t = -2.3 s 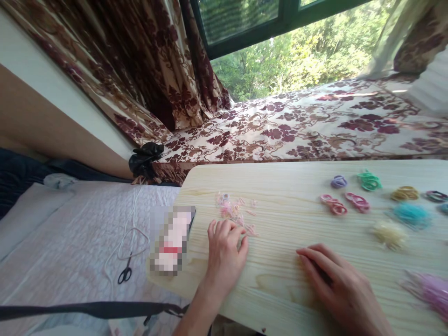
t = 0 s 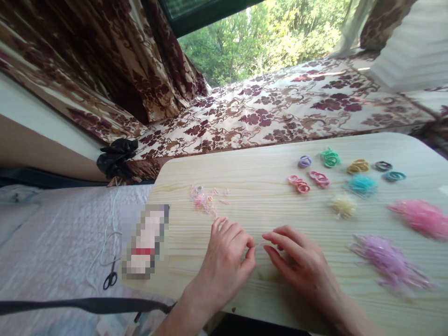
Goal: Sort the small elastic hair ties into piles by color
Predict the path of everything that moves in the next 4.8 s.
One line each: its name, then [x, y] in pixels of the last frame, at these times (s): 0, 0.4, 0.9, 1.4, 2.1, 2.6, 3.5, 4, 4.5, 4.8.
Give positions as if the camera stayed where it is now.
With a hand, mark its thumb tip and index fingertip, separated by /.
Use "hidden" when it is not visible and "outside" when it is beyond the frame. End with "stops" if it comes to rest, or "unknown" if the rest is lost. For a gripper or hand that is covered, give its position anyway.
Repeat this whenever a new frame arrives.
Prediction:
small pink elastic hair tie: [256, 245] [264, 244] [265, 241] [437, 234] hidden hidden hidden hidden hidden hidden
left hand: [247, 243]/[252, 252] [249, 244]/[252, 254] [239, 233]/[246, 237] [251, 238]/[257, 234] [238, 237]/[243, 233] [211, 230]/[219, 230] [216, 202]/[221, 205] [216, 201]/[221, 206] [224, 213]/[230, 216] [225, 215]/[232, 221]
right hand: [271, 244]/[263, 238] [270, 243]/[265, 246] [273, 238]/[269, 247] outside/[438, 239] [431, 241]/[416, 228] [275, 231]/[268, 230] stops

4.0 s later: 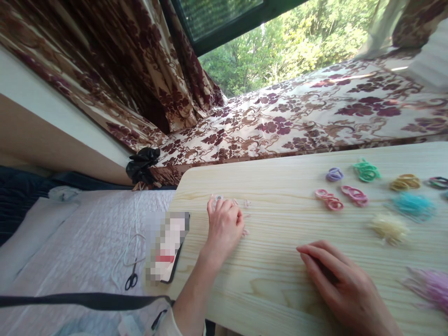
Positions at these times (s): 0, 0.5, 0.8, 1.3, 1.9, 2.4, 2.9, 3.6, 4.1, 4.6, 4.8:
left hand: [236, 213]/[241, 219] [246, 227]/[253, 231] [247, 230]/[254, 236] [243, 206]/[246, 207] [240, 202]/[244, 207] [241, 200]/[240, 198] unknown
right hand: [305, 255]/[297, 253] [305, 255]/[295, 251] [306, 256]/[296, 254] [306, 256]/[297, 254] [305, 256]/[297, 254] [304, 255]/[296, 253] [306, 253]/[296, 251] [304, 257]/[296, 258] [305, 257]/[295, 256] [249, 212]/[242, 205] [244, 214]/[243, 217]

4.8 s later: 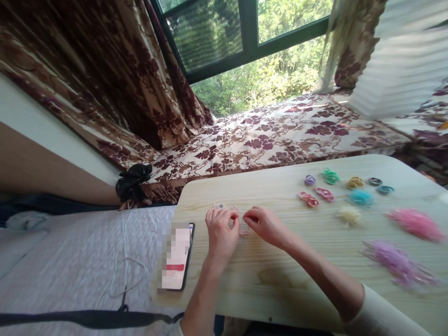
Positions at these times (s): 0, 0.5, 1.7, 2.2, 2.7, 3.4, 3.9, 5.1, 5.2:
small purple elastic hair tie: [241, 217] [258, 234] [273, 241] [315, 251] [411, 260] hidden hidden hidden hidden
left hand: [235, 217]/[239, 219] [251, 227]/[257, 231] [265, 239]/[270, 244] [289, 246]/[296, 254] [282, 242]/[288, 243] [229, 232]/[234, 235] [235, 234]/[239, 230] [230, 237]/[233, 238] [229, 236]/[231, 238]
right hand: [245, 217]/[244, 220] [264, 233]/[260, 237] [285, 245]/[276, 242] [324, 251]/[321, 261] [423, 260]/[414, 264] [297, 243]/[292, 242] [293, 241]/[287, 239] stops

